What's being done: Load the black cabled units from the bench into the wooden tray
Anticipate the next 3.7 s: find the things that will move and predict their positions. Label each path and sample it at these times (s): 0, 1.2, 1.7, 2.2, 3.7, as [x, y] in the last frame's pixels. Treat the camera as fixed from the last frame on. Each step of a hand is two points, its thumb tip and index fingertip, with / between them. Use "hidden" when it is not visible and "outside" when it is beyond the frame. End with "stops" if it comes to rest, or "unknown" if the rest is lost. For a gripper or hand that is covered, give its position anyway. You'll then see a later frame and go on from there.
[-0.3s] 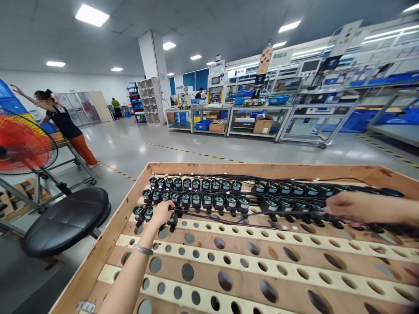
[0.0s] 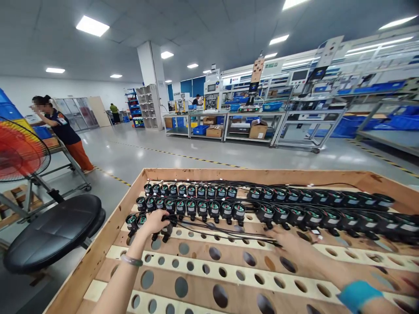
left hand: [167, 222]/[170, 216] [176, 221]/[175, 207] outside unknown
right hand: [278, 243]/[267, 236] [293, 254]/[275, 240] unknown

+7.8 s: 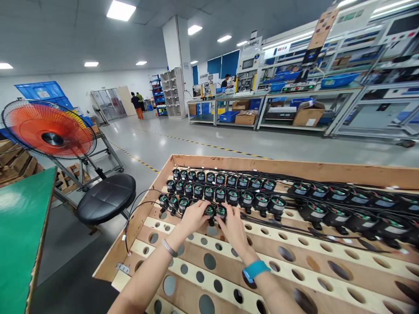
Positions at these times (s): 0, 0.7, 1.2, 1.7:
pair of black cabled units: [215, 212] [200, 208] [212, 213] [213, 214]
left hand: [208, 216]/[211, 204] [159, 221]/[166, 202] [175, 220]/[175, 217] [180, 228]/[177, 222]
right hand: [219, 215]/[222, 204] [206, 209]/[202, 206] [223, 226]/[217, 222] [225, 234]/[218, 230]

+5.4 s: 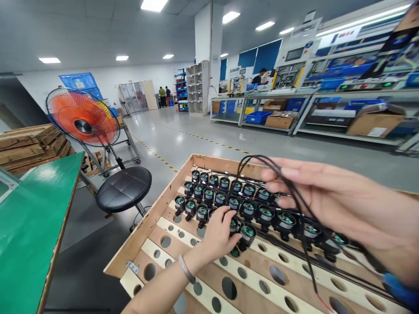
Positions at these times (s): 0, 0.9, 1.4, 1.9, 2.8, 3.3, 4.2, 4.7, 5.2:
left hand: [240, 235]/[235, 211] [251, 241]/[241, 215] [256, 250]/[255, 226] [254, 242]/[254, 225] [253, 244]/[253, 224] unknown

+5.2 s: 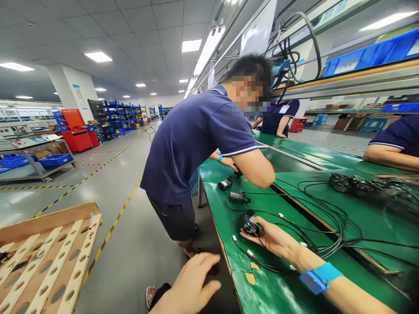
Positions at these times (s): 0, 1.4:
pair of black cabled units: [249, 223] [260, 283]
left hand: [219, 286]/[220, 259] [271, 312]/[255, 269]
right hand: [248, 220]/[245, 221] outside/[261, 301]

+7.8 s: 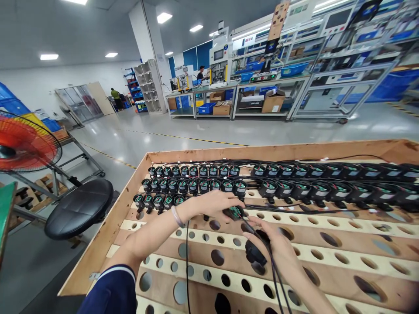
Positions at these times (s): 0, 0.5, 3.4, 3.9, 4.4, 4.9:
pair of black cabled units: [232, 212] [211, 207] [203, 246] [210, 206] stops
black cabled unit: [255, 253] [261, 253] hidden [231, 207] [236, 208] [232, 210]
left hand: [232, 221]/[243, 209] [217, 202]/[226, 213] [220, 300]/[219, 270] [237, 202]/[215, 182] [244, 219]/[245, 199] [240, 214]/[242, 200]
right hand: [247, 230]/[247, 221] [258, 232]/[256, 235] [255, 294]/[238, 236] unknown

